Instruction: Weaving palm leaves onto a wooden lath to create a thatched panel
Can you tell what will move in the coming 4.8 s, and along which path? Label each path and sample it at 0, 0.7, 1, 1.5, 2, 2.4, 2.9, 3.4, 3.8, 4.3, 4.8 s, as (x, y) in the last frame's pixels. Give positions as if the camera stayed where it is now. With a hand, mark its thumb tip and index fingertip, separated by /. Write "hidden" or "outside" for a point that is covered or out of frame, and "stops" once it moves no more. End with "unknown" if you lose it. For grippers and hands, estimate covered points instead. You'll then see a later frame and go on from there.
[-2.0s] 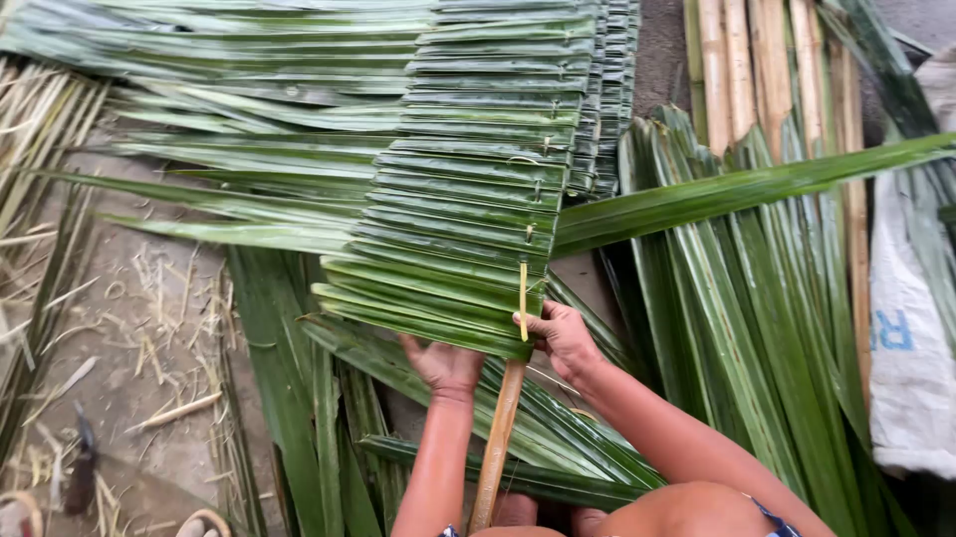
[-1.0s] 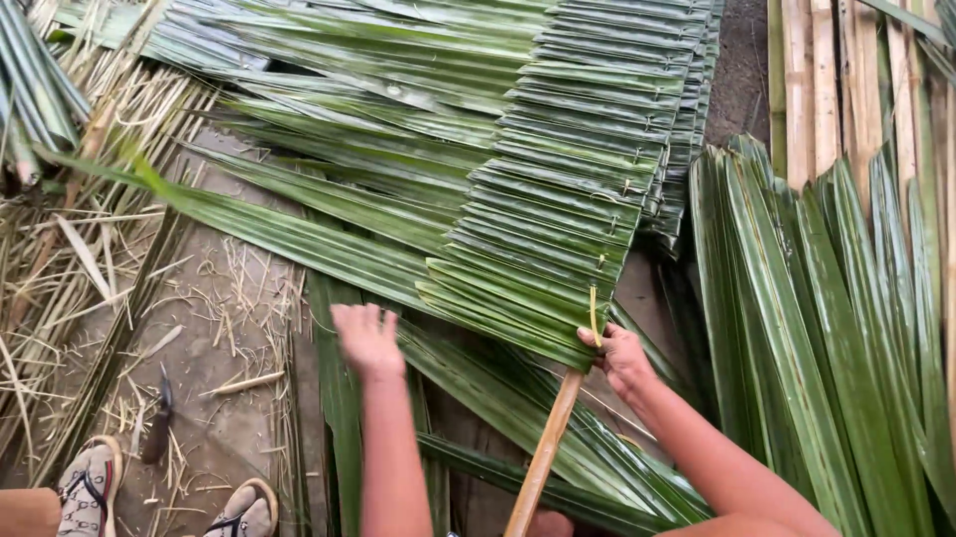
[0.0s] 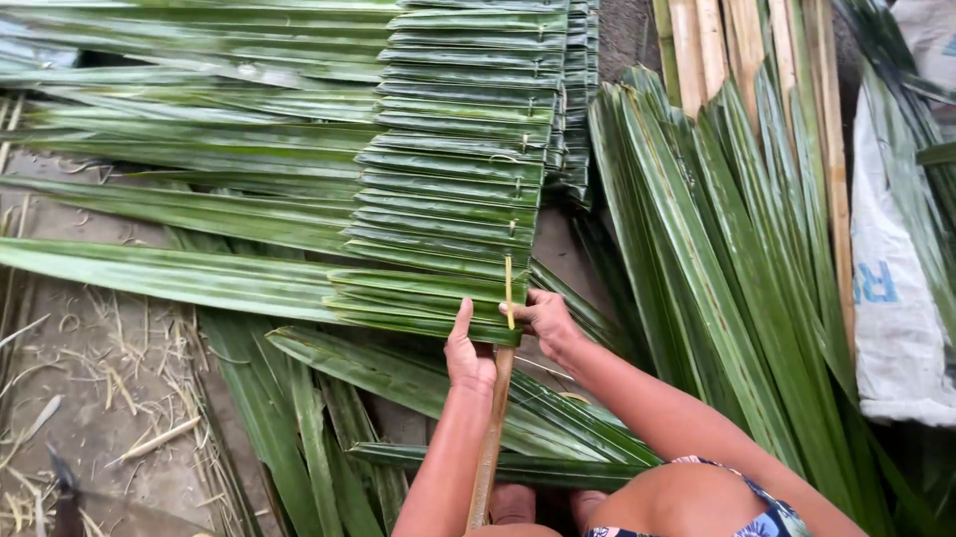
long green palm leaves: (284, 289) (299, 304) (302, 312) (302, 319) (292, 314) (289, 317) (297, 317) (296, 309) stops
thatched leaf panel on a wooden lath: (456, 149) (464, 150) (461, 156) (465, 155) (467, 159) (465, 158) (467, 147) (468, 134) stops
left hand: (473, 299)/(474, 301) (491, 308)/(477, 311) (491, 316)/(474, 316) (493, 318)/(470, 322) (496, 316)/(477, 322) (495, 315)/(474, 322) (490, 314)/(472, 320) (484, 312)/(474, 318) (482, 308)/(472, 320) (484, 304)/(479, 313) (486, 307)/(468, 310)
right hand: (499, 313)/(505, 299) (512, 309)/(512, 300) (517, 318)/(514, 309) (522, 305)/(544, 303) (533, 287)/(539, 295) (535, 293)/(543, 296) (528, 339)/(522, 357) (524, 316)/(520, 330) (522, 313)/(522, 331) (525, 306)/(516, 324) (518, 308)/(512, 303)

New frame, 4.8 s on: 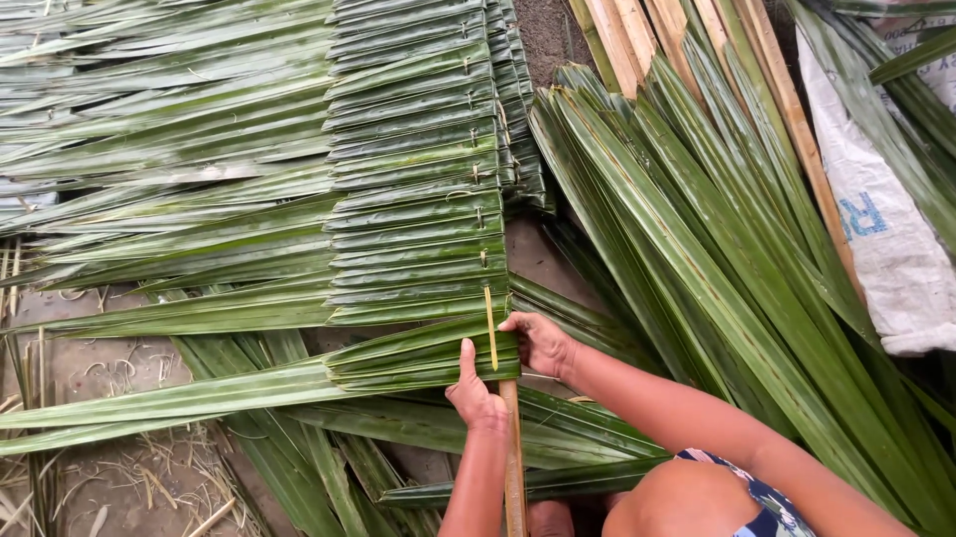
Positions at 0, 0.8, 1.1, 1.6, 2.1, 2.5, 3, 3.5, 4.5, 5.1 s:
right hand: (503, 331)/(497, 327) (490, 315)/(495, 317) (502, 350)/(502, 345) (500, 330)/(498, 337) (512, 308)/(518, 314) (505, 341)/(504, 331) (504, 325)/(501, 333) (501, 373)/(501, 362) (495, 314)/(492, 306) (528, 301)/(518, 307)

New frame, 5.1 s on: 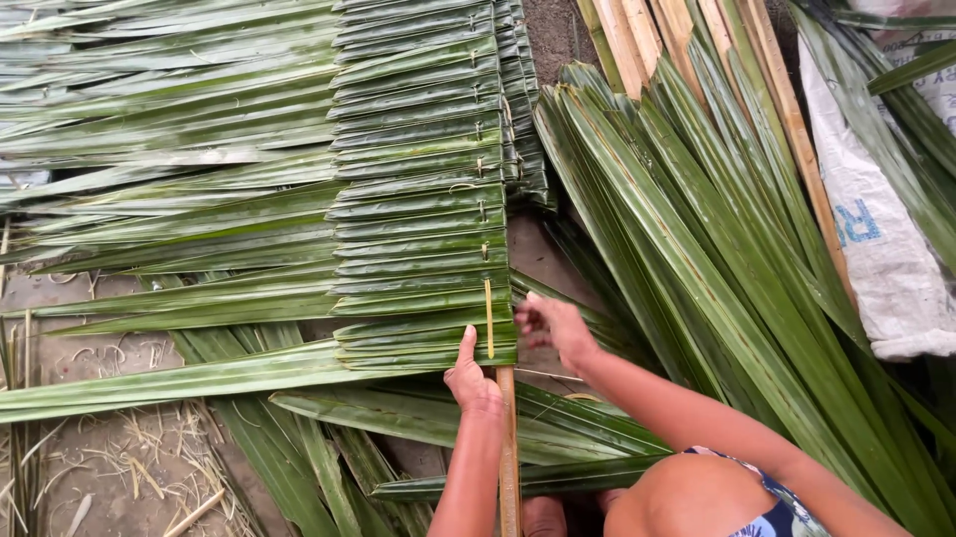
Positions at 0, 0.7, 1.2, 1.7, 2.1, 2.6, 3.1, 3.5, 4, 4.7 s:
long green palm leaves: (284, 365) (283, 365) (280, 370) (284, 368) (285, 361) (286, 361) (288, 350) stops
left hand: (471, 323)/(462, 340) (474, 321)/(469, 328) (479, 322)/(467, 326) (485, 325)/(469, 327) (476, 323)/(471, 329) (478, 327)/(474, 333) (473, 308)/(464, 328) (469, 319)/(465, 315) stops
right hand: (530, 300)/(520, 306) (510, 318)/(507, 332) (510, 318)/(508, 330) (510, 315)/(507, 327) (507, 315)/(503, 324) (512, 338)/(510, 349) (509, 309)/(513, 300) (504, 306)/(504, 296) (507, 266)/(511, 299) (505, 294)/(503, 291)

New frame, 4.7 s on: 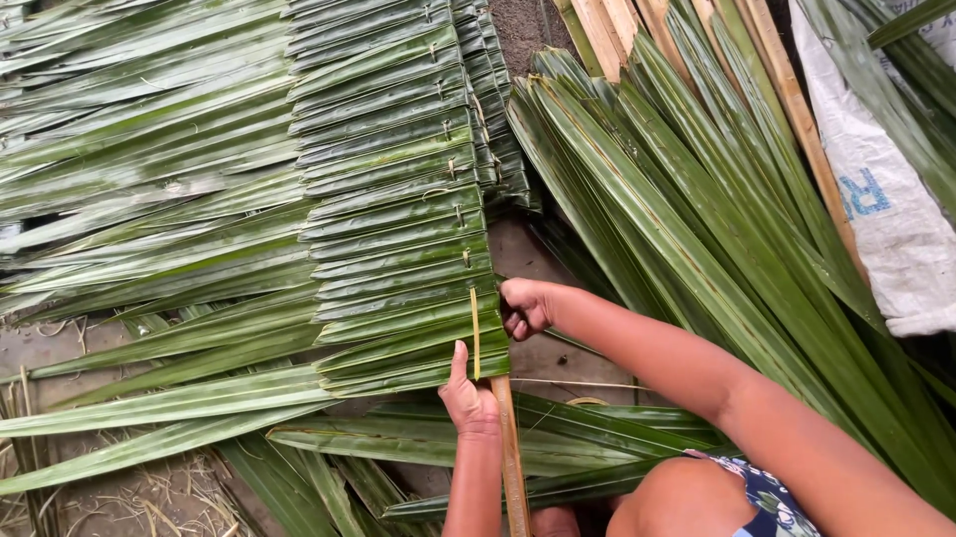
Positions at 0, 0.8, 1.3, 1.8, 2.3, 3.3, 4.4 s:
left hand: (461, 337)/(454, 339) (457, 333)/(454, 342) (460, 333)/(460, 337) (470, 342)/(471, 336) (450, 352)/(459, 329) (433, 356)/(454, 329) (449, 344)/(471, 322)
right hand: (497, 308)/(496, 306) (503, 338)/(505, 339) (500, 329)/(502, 346) (501, 329)/(499, 345) (501, 329)/(498, 341) (499, 328)/(501, 343) (498, 320)/(509, 342)

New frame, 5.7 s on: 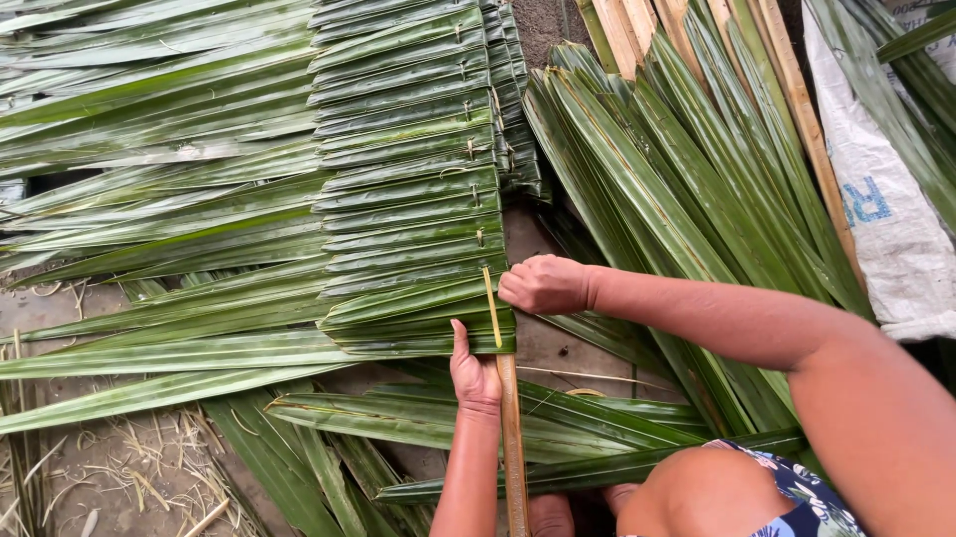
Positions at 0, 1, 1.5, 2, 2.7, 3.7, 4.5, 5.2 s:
thatched leaf panel on a wooden lath: (406, 161) (405, 156) (405, 154) (410, 154) (407, 158) (388, 154) (386, 173) (385, 176)
left hand: (455, 322)/(471, 309) (466, 317)/(486, 312) (475, 316)/(465, 315) (482, 319)/(472, 313) (478, 319)/(477, 310) (469, 300)/(461, 309) stops
right hand: (507, 289)/(514, 289) (504, 307)/(503, 321) (504, 304)/(504, 320) (511, 305)/(508, 322) (505, 305)/(504, 319) (499, 296)/(514, 277) (492, 280)/(498, 277) (490, 285)/(503, 283)

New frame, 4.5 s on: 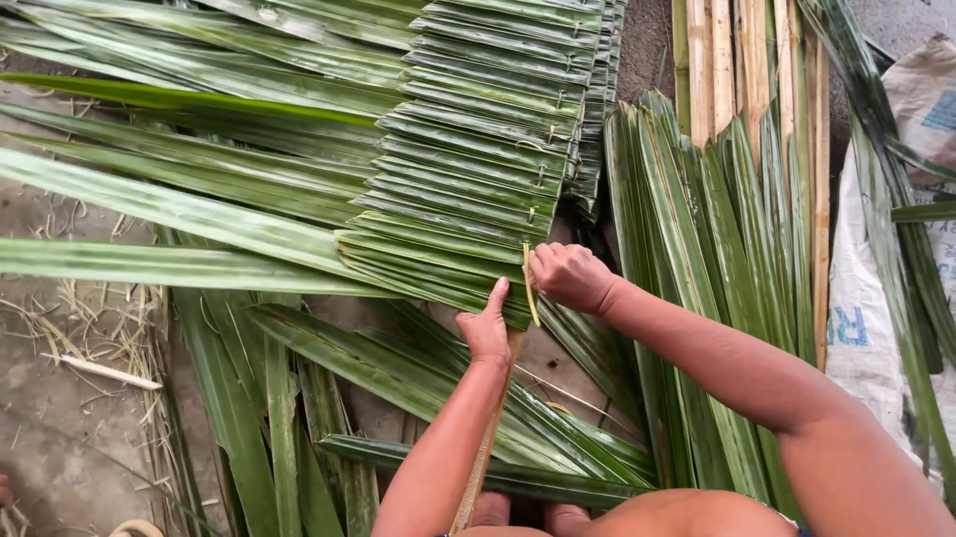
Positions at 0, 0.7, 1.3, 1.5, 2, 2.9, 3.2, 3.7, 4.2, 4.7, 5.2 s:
long green palm leaves: (306, 249) (314, 252) (316, 248) (315, 247) (312, 243) (316, 250) (320, 248) (333, 249) (331, 248) (316, 239) (328, 231)
thatched leaf panel on a wooden lath: (478, 127) (478, 129) (479, 123) (478, 121) (480, 111) (483, 124) (471, 146) (468, 150) (471, 148) (490, 110) (508, 94)
thin yellow stitching strip: (529, 286) (529, 286) (529, 286) (529, 286) (529, 286) (529, 277) (535, 276) (549, 247) (547, 256) (535, 257) (535, 257)
left hand: (512, 276)/(493, 281) (510, 274)/(492, 282) (506, 277)/(486, 280) (503, 276)/(483, 279) (509, 277)/(490, 278) (505, 272)/(494, 282) (501, 269)/(490, 278) (506, 267)/(493, 282) (498, 275)/(491, 280) (497, 267)/(487, 280) (510, 297)/(516, 321)
right hand: (536, 265)/(544, 264) (534, 269)/(548, 271) (550, 269)/(555, 268) (530, 293)/(525, 307) (527, 282)/(521, 291) (526, 263)/(529, 244) (533, 252)/(527, 243) (530, 243)/(532, 238) (533, 255)/(533, 243) (522, 284)/(520, 294) (539, 279)/(527, 284)

